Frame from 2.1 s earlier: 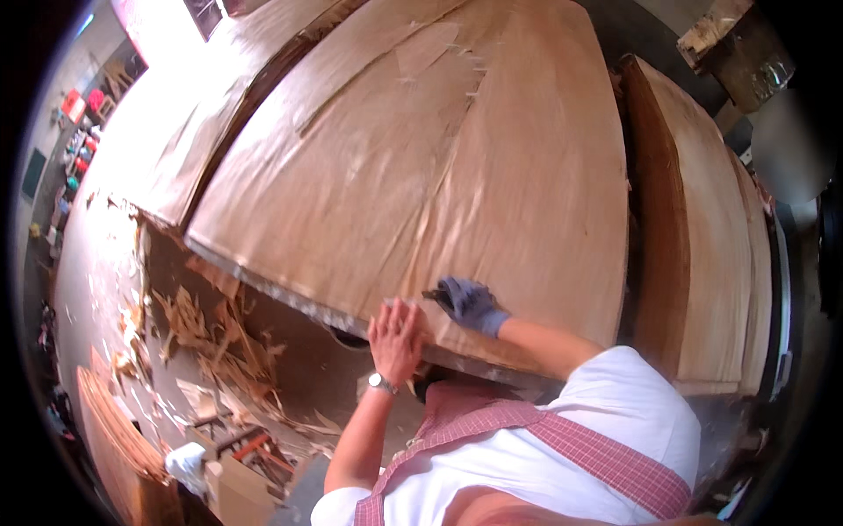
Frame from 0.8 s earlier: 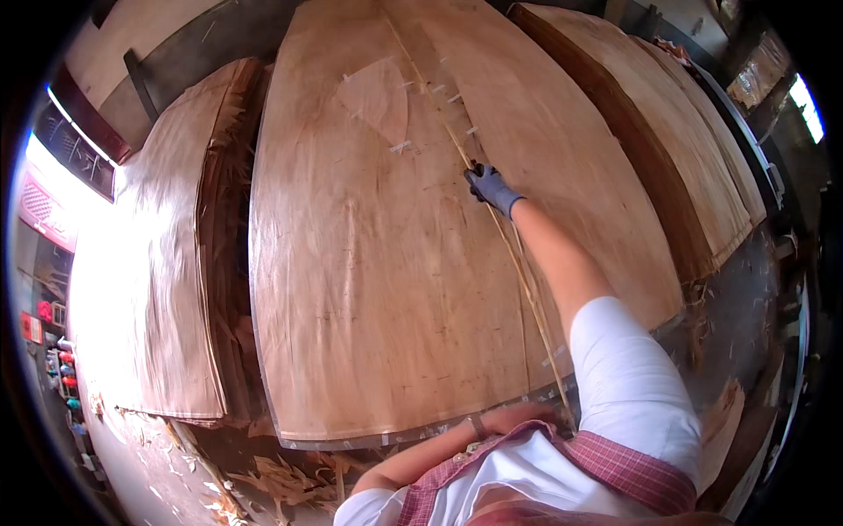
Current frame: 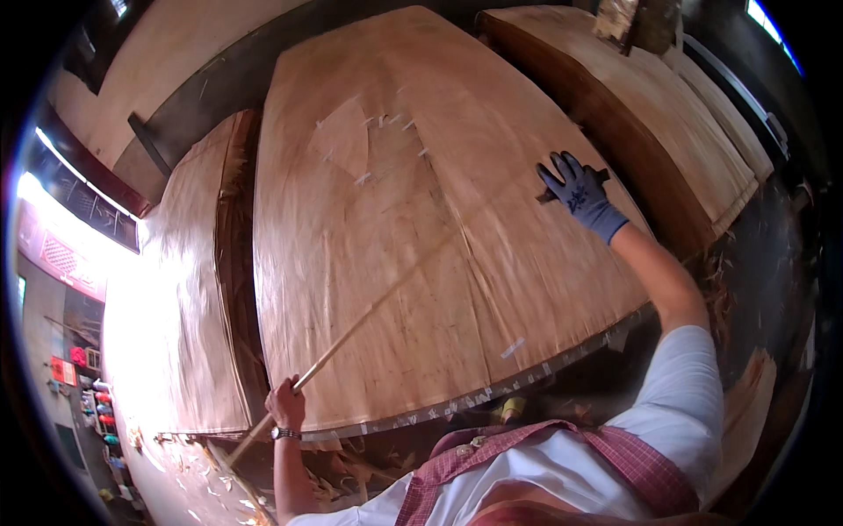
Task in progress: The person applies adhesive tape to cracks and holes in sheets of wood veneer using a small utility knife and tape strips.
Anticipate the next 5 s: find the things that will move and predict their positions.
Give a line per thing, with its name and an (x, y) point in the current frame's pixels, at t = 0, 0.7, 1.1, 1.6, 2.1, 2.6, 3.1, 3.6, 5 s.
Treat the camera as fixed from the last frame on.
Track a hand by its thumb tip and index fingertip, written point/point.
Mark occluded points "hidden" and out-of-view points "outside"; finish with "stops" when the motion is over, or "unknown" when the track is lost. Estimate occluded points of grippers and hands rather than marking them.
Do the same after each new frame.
bamboo stick: (375, 305) (335, 214) (377, 261) (396, 271) (434, 233) hidden hidden hidden hidden
small utility knife: (572, 185) (463, 266) (394, 314) (460, 353) (523, 387) (531, 346) (554, 329) (566, 303) (759, 156)
veneer sheet with taped patch: (421, 224) (421, 224) (421, 224) (421, 224) (422, 242) (466, 197) (463, 191) (492, 185) (627, 131)
left hand: (296, 376)/(293, 380) (353, 221)/(347, 236) (387, 359)/(396, 347) (435, 343)/(439, 348) (306, 389)/(289, 399) (478, 249)/(469, 244) (569, 228)/(556, 227) (545, 295)/(543, 289) (656, 226)/(651, 227)
right hand: (555, 192)/(542, 173) (402, 433)/(387, 428) (383, 315)/(384, 317) (454, 352)/(441, 351) (521, 378)/(513, 376) (531, 350)/(530, 352) (551, 330)/(558, 302) (564, 302)/(556, 297) (756, 153)/(753, 156)

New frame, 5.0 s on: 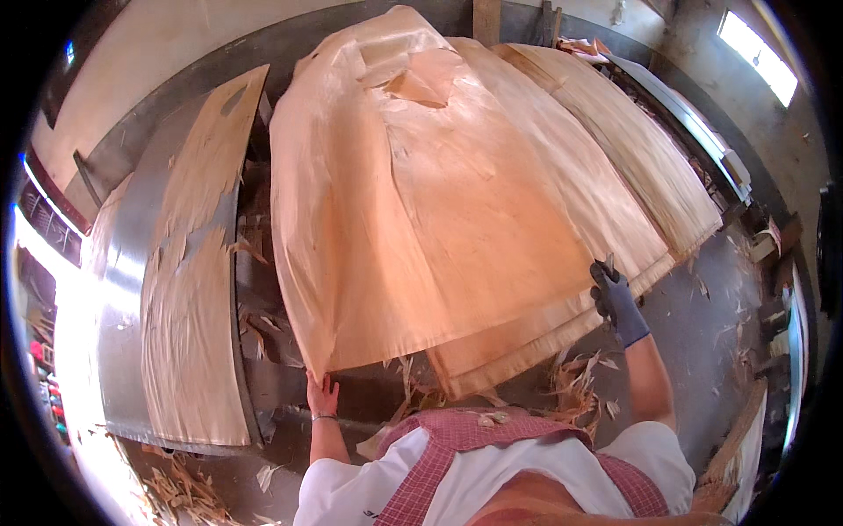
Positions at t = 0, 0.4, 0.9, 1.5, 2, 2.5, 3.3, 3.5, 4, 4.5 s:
small utility knife: (609, 270) (650, 240) (652, 242) (639, 258) (646, 259) (639, 263) (634, 278) stops
veneer sheet with taped patch: (428, 204) (475, 189) (507, 197) (501, 205) (510, 214) (510, 238) (506, 269) (507, 265) (509, 271) (515, 276)
left hand: (303, 372)/(314, 367) (351, 343)/(362, 337) (411, 347)/(405, 347) (419, 351)/(417, 355) (430, 366)/(427, 363) (436, 369)/(432, 364) (457, 363)/(459, 369) (450, 364)/(452, 370) (408, 384)/(409, 388) (409, 380)/(409, 379)
right hand: (593, 267)/(593, 267) (643, 239)/(640, 243) (646, 240)/(643, 239) (634, 254)/(632, 252) (643, 259)/(644, 253) (636, 264)/(636, 256) (632, 275)/(632, 266) stops

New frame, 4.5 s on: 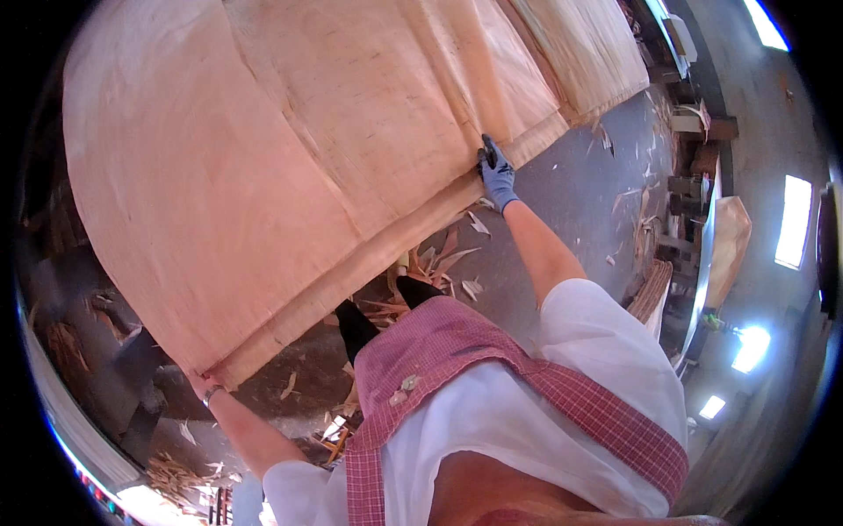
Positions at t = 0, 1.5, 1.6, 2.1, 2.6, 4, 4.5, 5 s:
bamboo stick: hidden (537, 15) outside outside outside outside hidden hidden
small utility knife: (487, 155) (553, 135) (529, 95) (511, 98) (507, 97) (416, 116) (141, 354) (139, 457)
veneer sheet with taped patch: (296, 145) (299, 63) (205, 32) stops
left hand: (189, 359)/(191, 354) (356, 148)/(331, 121) (349, 126)/(324, 100) outside outside (326, 437)/(332, 430) (261, 501)/(266, 507) (146, 489)/(145, 478)
right hand: (482, 151)/(486, 136) (548, 129)/(551, 135) (525, 90)/(527, 98) (503, 90)/(510, 98) (502, 92)/(509, 99) (401, 111)/(413, 127) (121, 349)/(139, 352) (123, 452)/(119, 438)

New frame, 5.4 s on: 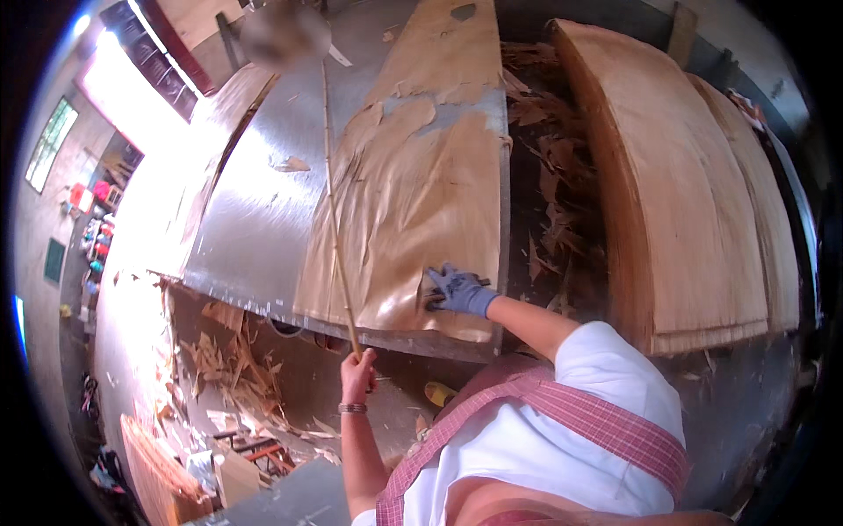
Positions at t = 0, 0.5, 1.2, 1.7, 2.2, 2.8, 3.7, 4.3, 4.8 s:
bamboo stick: (331, 204) (299, 177) (299, 177) (299, 177) (298, 204) (214, 226) (148, 227) (156, 212) hidden
small utility knife: (441, 295) (454, 284) (529, 296) (567, 301) (510, 260) (210, 297) (173, 276) (180, 252) (141, 224)
torn wrinkled veneer piece: (408, 224) (398, 220) (480, 220) (545, 257) hidden hidden hidden hidden hidden
veneer sheet with torn edge: (184, 178) (184, 178) (184, 178) (184, 178) (184, 178) (184, 178) (184, 178) (167, 214) (157, 198)
left hand: (371, 348)/(369, 358) (384, 292)/(345, 282) (513, 300)/(517, 297) (429, 291)/(425, 283) (316, 341)/(313, 343) (209, 359)/(212, 360) (141, 292)/(140, 297) (141, 277)/(140, 280) (158, 280)/(159, 276)
right hand: (434, 309)/(435, 267) (449, 287)/(458, 269) (525, 305)/(525, 302) (558, 303)/(572, 295) (499, 259)/(506, 255) (206, 295)/(208, 291) (168, 275)/(180, 266) (176, 253)/(183, 248) (138, 229)/(143, 219)

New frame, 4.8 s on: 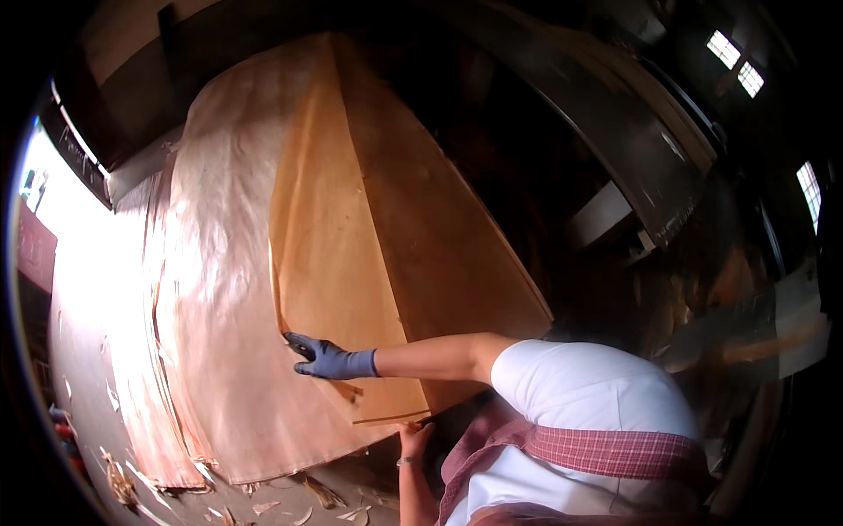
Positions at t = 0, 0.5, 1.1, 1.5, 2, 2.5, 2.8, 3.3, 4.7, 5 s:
small utility knife: (298, 347) (398, 351) (525, 342) (574, 276) (631, 213) hidden hidden hidden hidden hidden
veneer sheet with torn edge: (296, 256) (260, 279) (322, 263) (354, 247) (486, 160) (588, 126) (615, 129) (616, 134) (603, 130) (603, 127)
left hand: (432, 424)/(417, 419) (411, 416)/(418, 421) (333, 481)/(350, 462) (353, 430)/(359, 429) (471, 294)/(476, 298) (601, 215)/(600, 217) (642, 206)/(636, 209) (655, 213)/(652, 219) (629, 220)/(626, 225) (634, 215)/(636, 218)
right hand: (299, 367)/(289, 332) (378, 383)/(387, 364) (501, 357)/(500, 353) (568, 284)/(563, 283) (623, 213)/(619, 207) (681, 176)/(682, 166) (688, 172)/(687, 167) (681, 181)/(681, 182) (685, 199)/(686, 202) (680, 198)/(681, 199)

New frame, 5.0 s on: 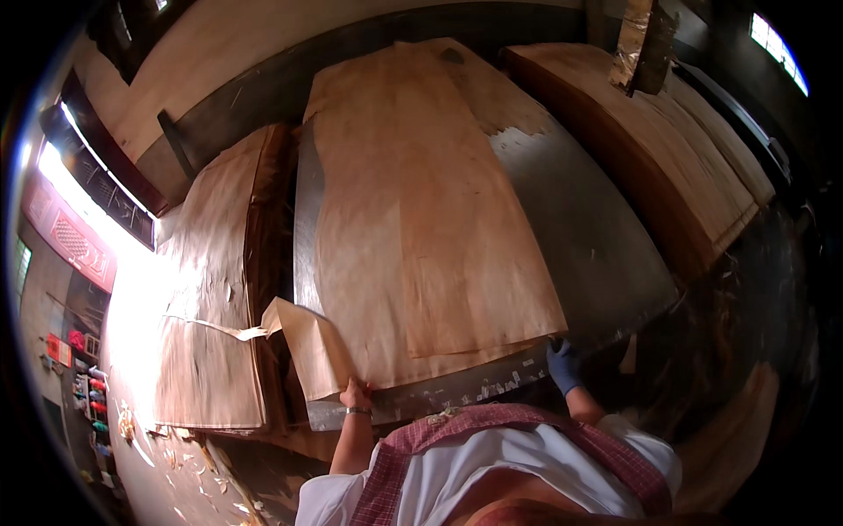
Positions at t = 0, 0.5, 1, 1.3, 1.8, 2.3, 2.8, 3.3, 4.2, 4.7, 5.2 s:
bamboo stick: hidden hidden hidden hidden (596, 215) (583, 212) (591, 210) (579, 215) (506, 210) stops
small utility knife: hidden hidden hidden hidden hidden hidden (626, 300) (647, 250) (675, 110) (646, 161) (607, 321)
veneer sheet with torn edge: (415, 224) (425, 220) (453, 216) (455, 221) (462, 221) (481, 225) (506, 240) (476, 245) (492, 217) (592, 247) (592, 247)
white tape strip: hidden hidden hidden hidden hidden hidden hidden hidden (662, 74) (650, 126) (633, 229)
left hand: (351, 375)/(355, 380) (346, 376)/(348, 379) (345, 373)/(347, 376) (341, 376)/(343, 379) (339, 375)/(341, 378) (353, 373)/(357, 382) (363, 378)/(367, 387) (372, 388)/(380, 397) (374, 371)/(376, 381) (478, 288)/(477, 293) (671, 124)/(654, 128)
right hand: (547, 343)/(559, 343) (583, 322)/(586, 326) (601, 314)/(611, 314) (608, 309)/(619, 310) (640, 317)/(645, 318) (596, 298)/(615, 286) (604, 303)/(629, 294) (595, 310)/(606, 304) (659, 107)/(669, 103) (650, 156)/(651, 154) (607, 328)/(617, 314)

